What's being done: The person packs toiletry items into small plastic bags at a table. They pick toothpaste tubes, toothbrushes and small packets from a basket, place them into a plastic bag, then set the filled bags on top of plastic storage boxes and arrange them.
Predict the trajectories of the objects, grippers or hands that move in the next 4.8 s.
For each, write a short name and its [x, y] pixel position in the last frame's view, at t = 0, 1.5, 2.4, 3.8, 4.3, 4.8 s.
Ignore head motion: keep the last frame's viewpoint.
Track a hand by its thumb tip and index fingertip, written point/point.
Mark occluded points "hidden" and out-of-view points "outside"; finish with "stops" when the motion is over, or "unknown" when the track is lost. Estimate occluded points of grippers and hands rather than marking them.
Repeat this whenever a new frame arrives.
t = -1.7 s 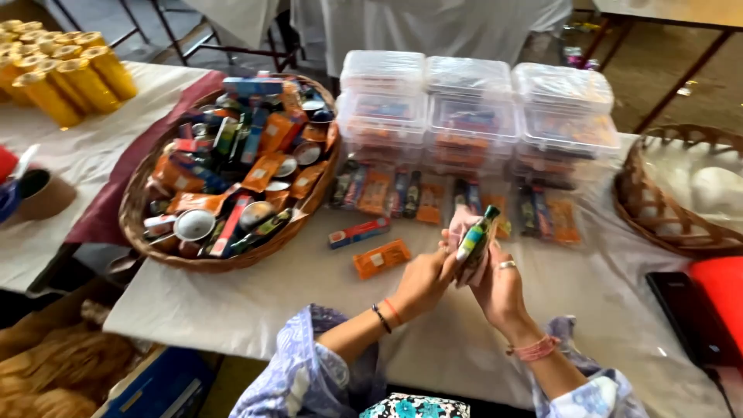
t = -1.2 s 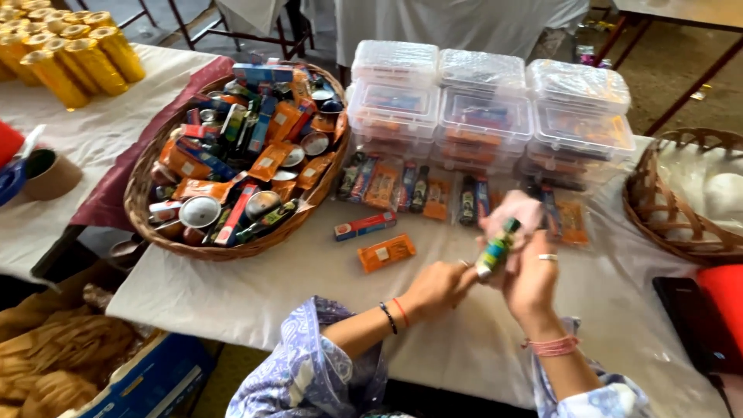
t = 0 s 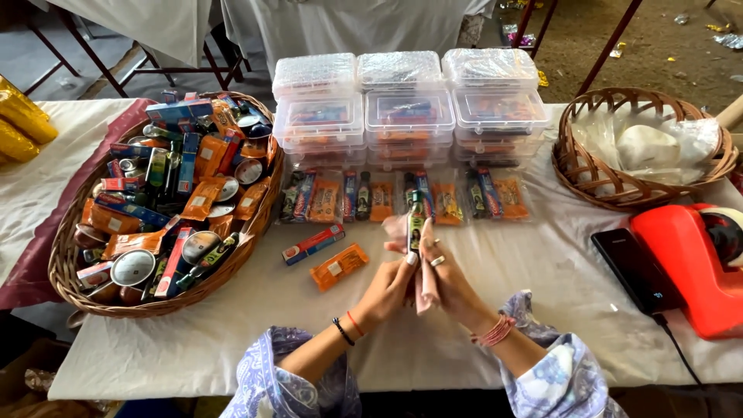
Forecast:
small dark green oil bottle: [414, 225] hidden [544, 215] stops
blue and red toothpaste box: [313, 244] [335, 227] [393, 250] [401, 252] [404, 259] [396, 254]
pink cloth: [420, 258] [437, 224] [418, 223] [423, 218] [415, 217] [409, 212]
left hand: [412, 257]/[420, 285] [335, 233]/[319, 221] [398, 256]/[383, 228] [402, 263]/[392, 232] [482, 378]/[488, 271] unknown
right hand: [432, 236]/[406, 235] [442, 234]/[448, 225] [421, 241]/[419, 231] [420, 249]/[410, 235] [423, 261]/[407, 244] [418, 257]/[402, 236]

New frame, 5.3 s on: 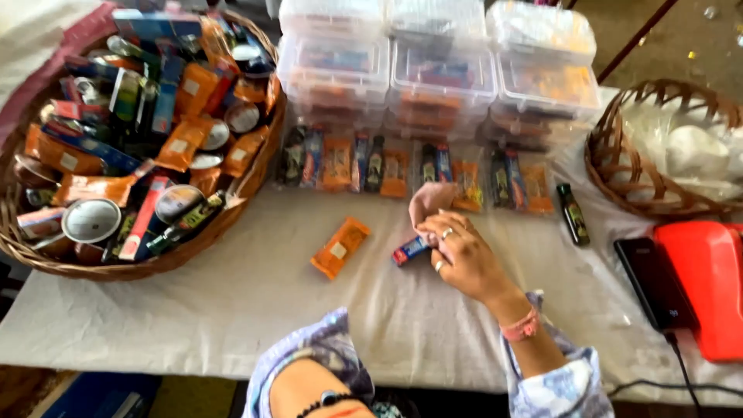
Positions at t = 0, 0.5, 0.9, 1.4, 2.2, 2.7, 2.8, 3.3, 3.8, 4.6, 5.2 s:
blue and red toothpaste box: [412, 248] [461, 266] hidden hidden [483, 273] [450, 255] [439, 250] [494, 310] [533, 309] [593, 408] [593, 408]
orange soap packet: [340, 247] [340, 247] [340, 247] [340, 247] [340, 247] [340, 247] [340, 247] [340, 247] [330, 266] [392, 264] [450, 263]
pink cloth: [431, 202] [440, 232] [429, 203] [420, 222] [472, 210] [447, 222] [435, 236] [450, 230] [494, 225] [454, 205] [480, 225]
left hand: [649, 227]/[638, 195] [468, 216]/[474, 197] [416, 234]/[416, 218] [416, 252]/[405, 209] [423, 238]/[418, 227] [393, 209]/[383, 201] [386, 206]/[382, 198] [438, 251]/[442, 226] [374, 245]/[361, 221] [369, 208]/[431, 221] [446, 264]/[446, 229]
right hand: [437, 251]/[424, 225] [437, 246]/[439, 223] [444, 251]/[425, 224] [441, 253]/[429, 245] [479, 236]/[469, 220] [463, 247]/[452, 222] [444, 264]/[436, 238] [467, 226]/[464, 210] [501, 213]/[495, 210] [423, 258]/[422, 224] [495, 220]/[471, 213]

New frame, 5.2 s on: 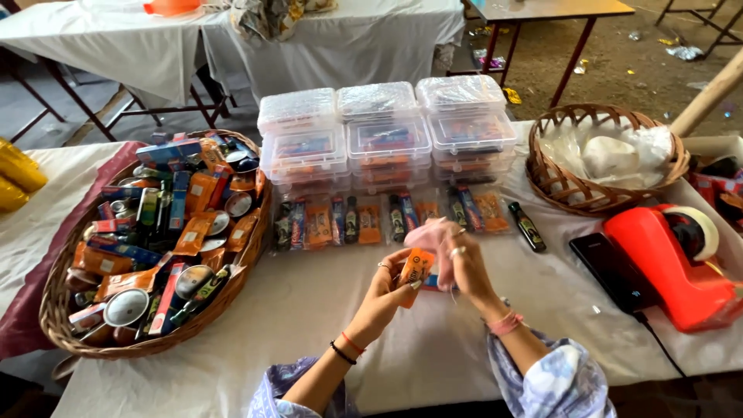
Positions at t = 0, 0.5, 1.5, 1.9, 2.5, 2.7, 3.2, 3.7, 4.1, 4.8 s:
orange soap packet: [413, 275] [421, 282] [371, 247] [395, 284] [403, 284] [405, 287] [389, 258] [403, 267] [387, 264] [373, 277]
pink cloth: [432, 242] [446, 243] [367, 267] [396, 233] [413, 259] [417, 261] [423, 248] [465, 230] [509, 258] [530, 247]
left hand: [416, 281]/[411, 253] [419, 290]/[405, 255] [360, 257]/[377, 237] [346, 252]/[408, 246] [409, 283]/[399, 256] [414, 284]/[399, 256] [388, 259]/[377, 249] [406, 274]/[398, 250] [406, 279]/[399, 252] [425, 293]/[401, 252]
right hand: [441, 234]/[424, 234] [446, 244]/[435, 239] [389, 290]/[379, 252] [401, 276]/[388, 242] [411, 259]/[406, 244] [415, 258]/[414, 255] [439, 244]/[426, 254] [473, 227]/[470, 223] [506, 244]/[516, 244] [549, 207]/[568, 196]

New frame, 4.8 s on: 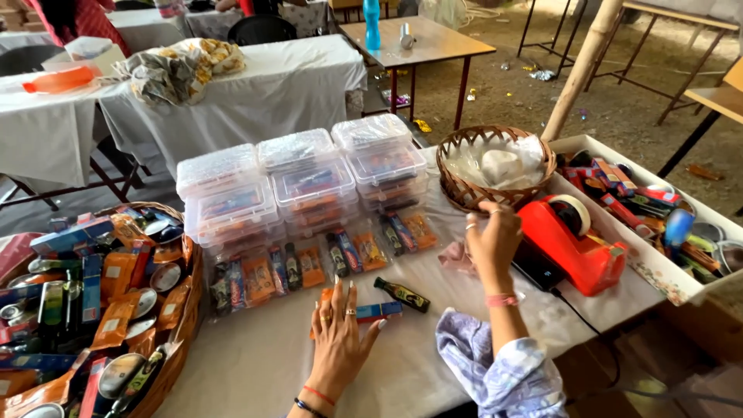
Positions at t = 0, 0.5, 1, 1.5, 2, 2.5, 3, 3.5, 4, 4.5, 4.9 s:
small dark green oil bottle: [403, 295] [403, 295] [403, 295] [403, 295] [403, 295] [403, 295] [403, 295] [403, 295] [402, 281] [380, 224] [363, 260]
small clear plastic bag: hidden hidden [530, 143] [531, 144] [514, 135] [448, 152] [364, 296] [343, 273] [354, 308] [357, 310] [363, 316]
left hand: [380, 322]/[350, 286] [385, 324]/[353, 287] [378, 321]/[358, 296] [364, 321]/[365, 306] [393, 326]/[363, 296] [376, 315]/[335, 274] [351, 313]/[355, 301] [330, 293]/[345, 285] [328, 299]/[336, 293] [344, 306]/[349, 307] [347, 308]/[352, 307]
right hand: [473, 216]/[486, 203] [547, 160]/[546, 158] [540, 136]/[546, 122] [545, 135]/[547, 128] [538, 117]/[538, 118] [468, 131]/[462, 126] [345, 268]/[348, 261] [375, 251]/[370, 258] [382, 268]/[387, 251] [401, 227]/[403, 214] [383, 244]/[381, 231]

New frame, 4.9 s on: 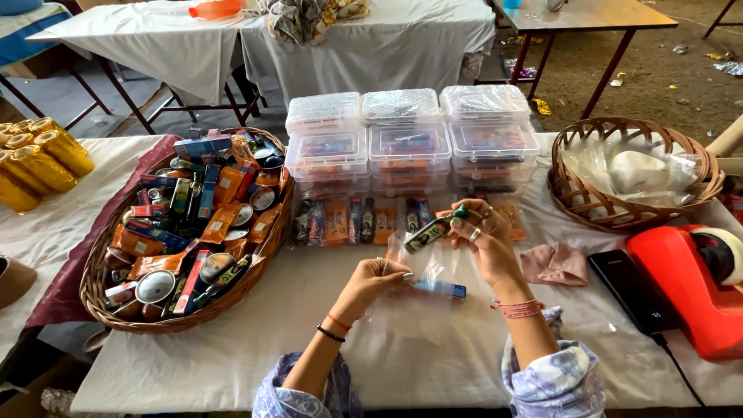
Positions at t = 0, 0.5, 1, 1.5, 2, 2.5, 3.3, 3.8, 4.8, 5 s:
small dark green oil bottle: [433, 231] [409, 259] [375, 312] [369, 283] [380, 318] [383, 321] [382, 320] [369, 299] [379, 320] [379, 321]
blue and red toothpaste box: [439, 288] [439, 288] [439, 288] [453, 257] [467, 225] [437, 232] [412, 269] [390, 296] [400, 323] [399, 324]
orange soap packet: [387, 268] [387, 268] [387, 268] [387, 268] [387, 268] [387, 268] [387, 268] [406, 253] [444, 223] [428, 231]
small clear plastic bag: [418, 284] [420, 314] [404, 317] [382, 251] [416, 304] [420, 306] [414, 306] [400, 273] [418, 305] [415, 306]
left hand: [405, 272]/[410, 273] [413, 281]/[422, 282] [395, 264]/[405, 268] [363, 249]/[367, 239] [402, 282]/[414, 272] [406, 288]/[422, 277] [406, 285]/[421, 280] [377, 258]/[389, 247] [405, 295]/[412, 278] [407, 296]/[415, 279]
right hand: [458, 222]/[459, 208] [420, 247]/[428, 233] [415, 246]/[398, 254] [419, 281]/[414, 259] [486, 209]/[482, 189] [462, 219]/[466, 203] [420, 251]/[424, 237] [435, 228]/[407, 242] [459, 219]/[457, 207] [446, 227]/[448, 212]

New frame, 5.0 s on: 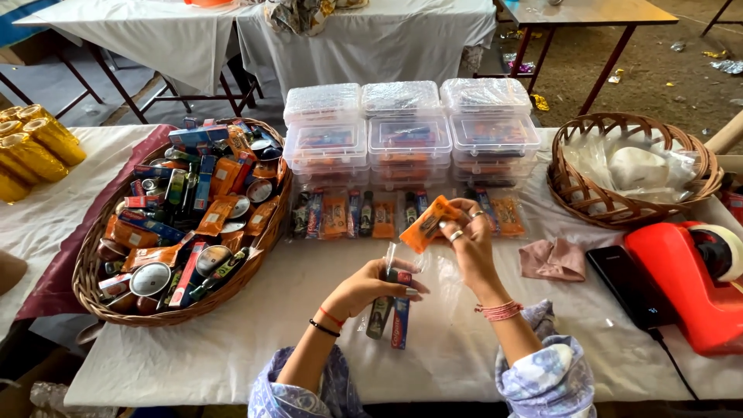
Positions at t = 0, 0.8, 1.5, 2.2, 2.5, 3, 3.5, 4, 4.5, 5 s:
small dark green oil bottle: [380, 312] [374, 300] [380, 273] [377, 262] [374, 257] [369, 250] [378, 258] [382, 260] [388, 264] [391, 263]
blue and red toothpaste box: [399, 316] [393, 300] [399, 266] [394, 258] [394, 255] [381, 247] [394, 258] [399, 258] [405, 260] [408, 258]
orange soap packet: [428, 224] [424, 250] [422, 275] [416, 264] [414, 262] [406, 254] [412, 262] [417, 263] [425, 266] [427, 262]
small clear plastic bag: [416, 298] [403, 287] [405, 255] [396, 246] [398, 242] [390, 235] [399, 245] [402, 253] [408, 253] [411, 249]
left hand: [407, 288]/[415, 272] [398, 267]/[406, 252] [384, 242]/[393, 232] [387, 250]/[385, 224] [394, 256]/[380, 220] [385, 253]/[382, 231] [387, 252]/[389, 233] [368, 239]/[373, 233] [367, 237]/[367, 229] [373, 235]/[373, 213]
right hand: [447, 220]/[450, 204] [437, 232]/[433, 225] [431, 230]/[424, 223] [433, 259]/[413, 251] [427, 256]/[412, 247] [431, 269]/[421, 263] [414, 254]/[411, 241] [433, 230]/[430, 231] [440, 227]/[428, 227] [439, 240]/[427, 210]

